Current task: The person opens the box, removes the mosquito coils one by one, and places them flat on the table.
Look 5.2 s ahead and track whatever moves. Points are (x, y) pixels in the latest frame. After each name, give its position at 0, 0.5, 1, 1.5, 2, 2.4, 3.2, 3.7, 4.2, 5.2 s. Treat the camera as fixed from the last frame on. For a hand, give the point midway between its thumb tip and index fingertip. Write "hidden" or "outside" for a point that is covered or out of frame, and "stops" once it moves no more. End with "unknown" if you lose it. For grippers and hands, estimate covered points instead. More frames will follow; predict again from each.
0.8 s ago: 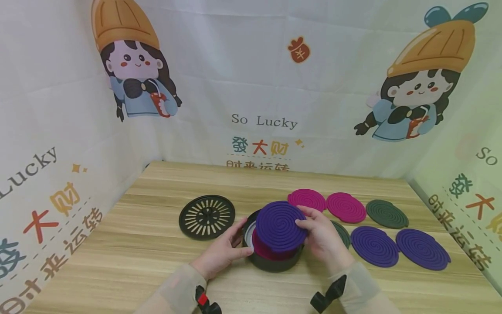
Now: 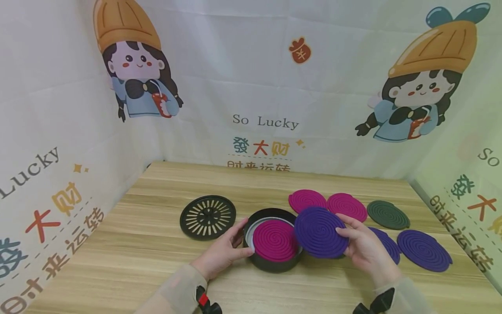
purple mosquito coil: (322, 232) (347, 251) (359, 275) (365, 284) (365, 285) (365, 287) (373, 287) stops
right hand: (323, 217) (345, 233) (352, 251) (353, 256) (353, 260) (356, 258) (364, 258) (369, 260) (346, 221) (270, 213)

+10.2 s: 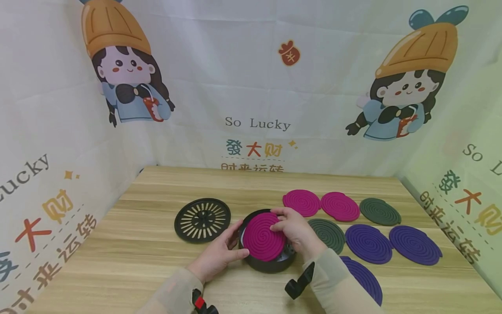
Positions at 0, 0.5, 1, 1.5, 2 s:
pink mosquito coil: (264, 236) (266, 234) (273, 229) (283, 225) (306, 227)
right hand: (263, 215) (267, 213) (276, 209) (285, 207) (305, 209)

